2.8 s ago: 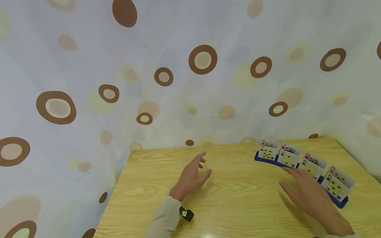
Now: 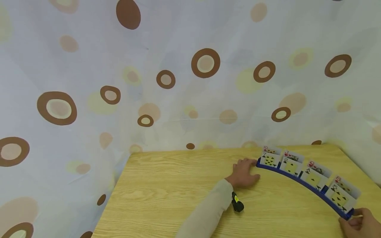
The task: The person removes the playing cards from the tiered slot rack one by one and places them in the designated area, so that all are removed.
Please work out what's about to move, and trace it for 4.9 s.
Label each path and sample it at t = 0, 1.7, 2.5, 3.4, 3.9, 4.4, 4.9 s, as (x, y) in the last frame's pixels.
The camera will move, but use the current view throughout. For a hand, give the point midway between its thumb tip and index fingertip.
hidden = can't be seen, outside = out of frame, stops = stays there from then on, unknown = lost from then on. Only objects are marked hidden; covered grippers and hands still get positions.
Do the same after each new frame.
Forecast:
blue curved card rack: (304, 182) (272, 187) (250, 184) (231, 181) (226, 180) stops
five of clubs card: (340, 198) (306, 194) (282, 187) (262, 180) (256, 179) stops
ace of clubs card: (313, 179) (280, 181) (258, 178) (239, 174) (234, 173) stops
two of spades card: (291, 167) (257, 175) (238, 175) (220, 173) (216, 173) stops
seven of clubs card: (270, 160) (237, 174) (220, 177) (202, 178) (198, 177) stops
left hand: (260, 166) (233, 177) (217, 181) (201, 183) (197, 183) stops

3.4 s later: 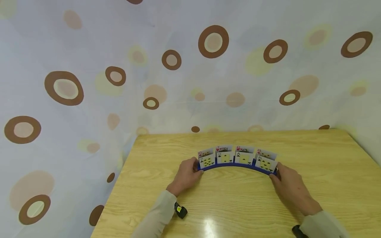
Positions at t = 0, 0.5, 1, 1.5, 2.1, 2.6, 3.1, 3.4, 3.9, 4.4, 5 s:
five of clubs card: (266, 164) (260, 163) (260, 163) (260, 164) (260, 165) (259, 165) (260, 165) (260, 165) (260, 163) (259, 163) (256, 170)

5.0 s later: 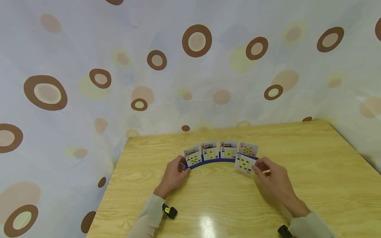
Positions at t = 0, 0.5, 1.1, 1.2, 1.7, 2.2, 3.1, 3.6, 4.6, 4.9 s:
five of clubs card: (245, 164) (231, 183) (228, 187) stops
ace of clubs card: (228, 153) (228, 153) (228, 153) (228, 153) (228, 153) (228, 153) (229, 154) (235, 162) (247, 185) (247, 186)
right hand: (255, 165) (241, 178) (239, 183) (240, 183) (241, 179) (242, 157) (239, 154) (246, 161) (257, 182) (256, 183)

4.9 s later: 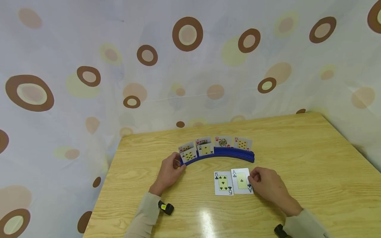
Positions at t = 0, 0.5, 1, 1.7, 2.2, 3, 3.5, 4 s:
right hand: (251, 177) (251, 177) (247, 173) (234, 165) (225, 154) (219, 150) stops

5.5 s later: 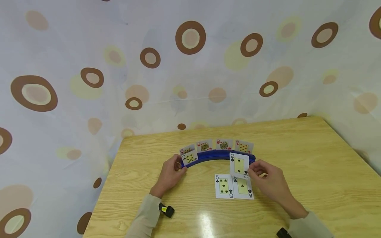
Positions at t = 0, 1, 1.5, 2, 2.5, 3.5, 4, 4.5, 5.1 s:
two of spades card: (239, 165) (261, 179) (261, 183) stops
right hand: (250, 168) (271, 177) (271, 182) (273, 180) (264, 177) (226, 167) (211, 158) (203, 156) (201, 157)

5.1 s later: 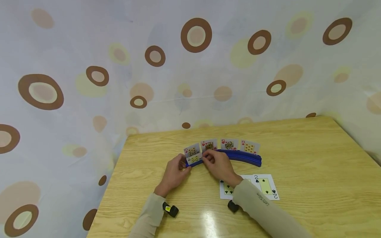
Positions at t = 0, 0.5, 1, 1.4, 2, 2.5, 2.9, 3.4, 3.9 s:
seven of clubs card: (195, 159) (201, 161) (213, 163) (224, 163) (240, 166) (260, 170) (274, 171) (283, 176) (288, 181)
right hand: (206, 157) (213, 161) (226, 164) (237, 165) (253, 167) (271, 172) (285, 174) (295, 177) (299, 181)

